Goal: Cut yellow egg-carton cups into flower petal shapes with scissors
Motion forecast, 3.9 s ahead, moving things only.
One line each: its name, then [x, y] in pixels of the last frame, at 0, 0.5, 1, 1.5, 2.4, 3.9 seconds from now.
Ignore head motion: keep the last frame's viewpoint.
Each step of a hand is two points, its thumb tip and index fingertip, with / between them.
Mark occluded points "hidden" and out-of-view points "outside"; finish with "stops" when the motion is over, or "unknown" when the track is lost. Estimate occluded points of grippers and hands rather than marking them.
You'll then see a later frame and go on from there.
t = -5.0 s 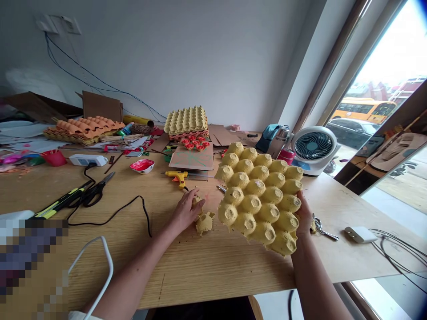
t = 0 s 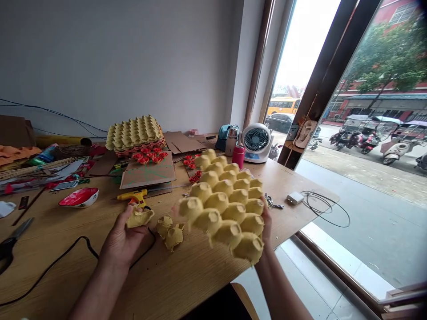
yellow egg-carton tray: hidden [292, 178] [281, 179] [274, 185] stops
yellow egg-carton cup: [140, 217] [162, 214] [164, 213] [164, 213] [165, 222] [151, 212]
left hand: [138, 209]/[137, 204] [151, 213]/[147, 206] [153, 216]/[148, 210] [156, 216]/[155, 206] [160, 216]/[160, 210] [141, 212]/[138, 208]

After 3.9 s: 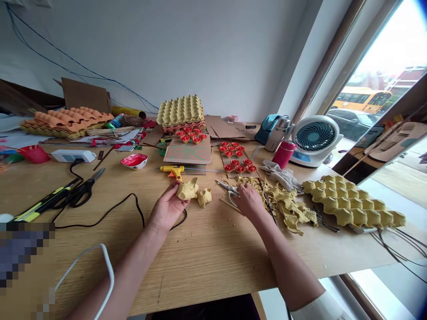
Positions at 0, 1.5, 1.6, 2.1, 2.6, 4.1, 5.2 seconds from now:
white-handled scissors: [232, 190] [232, 186] [231, 187] [234, 189] [225, 198] [214, 204] [214, 206]
yellow egg-carton cup: [187, 189] [213, 200] [212, 200] [199, 189] [197, 188] [201, 194] [199, 194]
left hand: [178, 186]/[177, 182] [208, 201]/[208, 194] [211, 204]/[208, 194] [199, 199]/[193, 183] [196, 196]/[190, 186] [203, 201]/[198, 192] [202, 198]/[196, 185]
right hand: [234, 195]/[235, 191] [219, 196]/[224, 193] [217, 198]/[223, 194] [230, 188]/[226, 198] [218, 199]/[220, 207] [217, 213]/[220, 204] [216, 212]/[222, 213]

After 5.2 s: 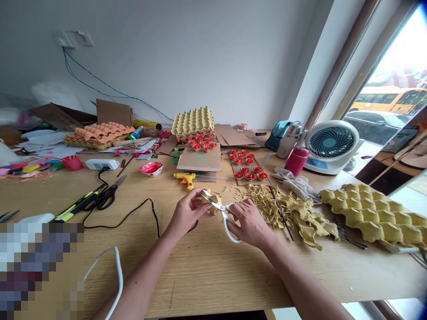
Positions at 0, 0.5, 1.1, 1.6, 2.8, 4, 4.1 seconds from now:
white-handled scissors: [225, 213] [224, 213] [225, 213] [224, 212] [247, 193] [234, 191] [233, 191]
yellow egg-carton cup: [210, 200] [212, 201] [212, 201] [212, 200] [205, 192] [198, 188] [199, 189]
left hand: [213, 205]/[208, 191] [217, 210]/[212, 195] [216, 207]/[212, 193] [216, 207]/[213, 196] [205, 198]/[202, 188] [198, 194]/[196, 188] [198, 194]/[197, 188]
right hand: [226, 219]/[232, 221] [226, 220]/[229, 215] [228, 219]/[232, 222] [227, 219]/[230, 217] [240, 198]/[242, 204] unknown

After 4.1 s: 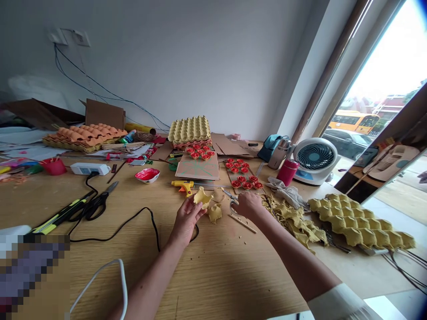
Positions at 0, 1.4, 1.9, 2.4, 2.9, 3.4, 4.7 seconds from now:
white-handled scissors: [232, 199] [233, 225] stops
yellow egg-carton cup: [202, 197] [218, 209] [216, 209] [216, 211] [217, 212] [214, 208] [214, 208]
left hand: [202, 202]/[199, 196] [220, 216]/[216, 204] [223, 218]/[218, 208] [222, 220]/[217, 210] [223, 219]/[219, 209] [219, 216]/[211, 204] [220, 214]/[212, 205]
right hand: [232, 205]/[238, 205] [235, 233]/[242, 237] stops

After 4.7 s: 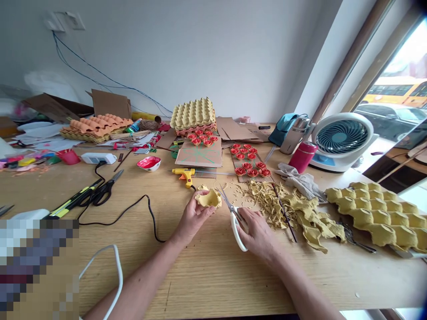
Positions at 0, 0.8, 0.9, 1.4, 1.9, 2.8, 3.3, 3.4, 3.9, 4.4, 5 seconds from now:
white-handled scissors: [234, 215] [235, 215] [236, 215] [241, 208] [238, 210] [236, 215] [231, 219] stops
yellow egg-carton cup: [209, 199] [211, 202] [213, 203] [217, 205] [215, 205] [212, 204] [208, 203] [208, 204] stops
left hand: [215, 206]/[208, 195] [218, 213]/[212, 199] [219, 214]/[212, 199] [221, 216]/[214, 201] [221, 215]/[213, 202] [219, 213]/[212, 198] [218, 211]/[209, 196] [219, 212]/[209, 197] [220, 215]/[211, 200] stops
right hand: [234, 223]/[239, 227] [234, 224]/[243, 231] [235, 223]/[243, 231] [242, 217]/[250, 225] [239, 219]/[248, 226] [238, 221]/[242, 227] [233, 230]/[236, 225] stops

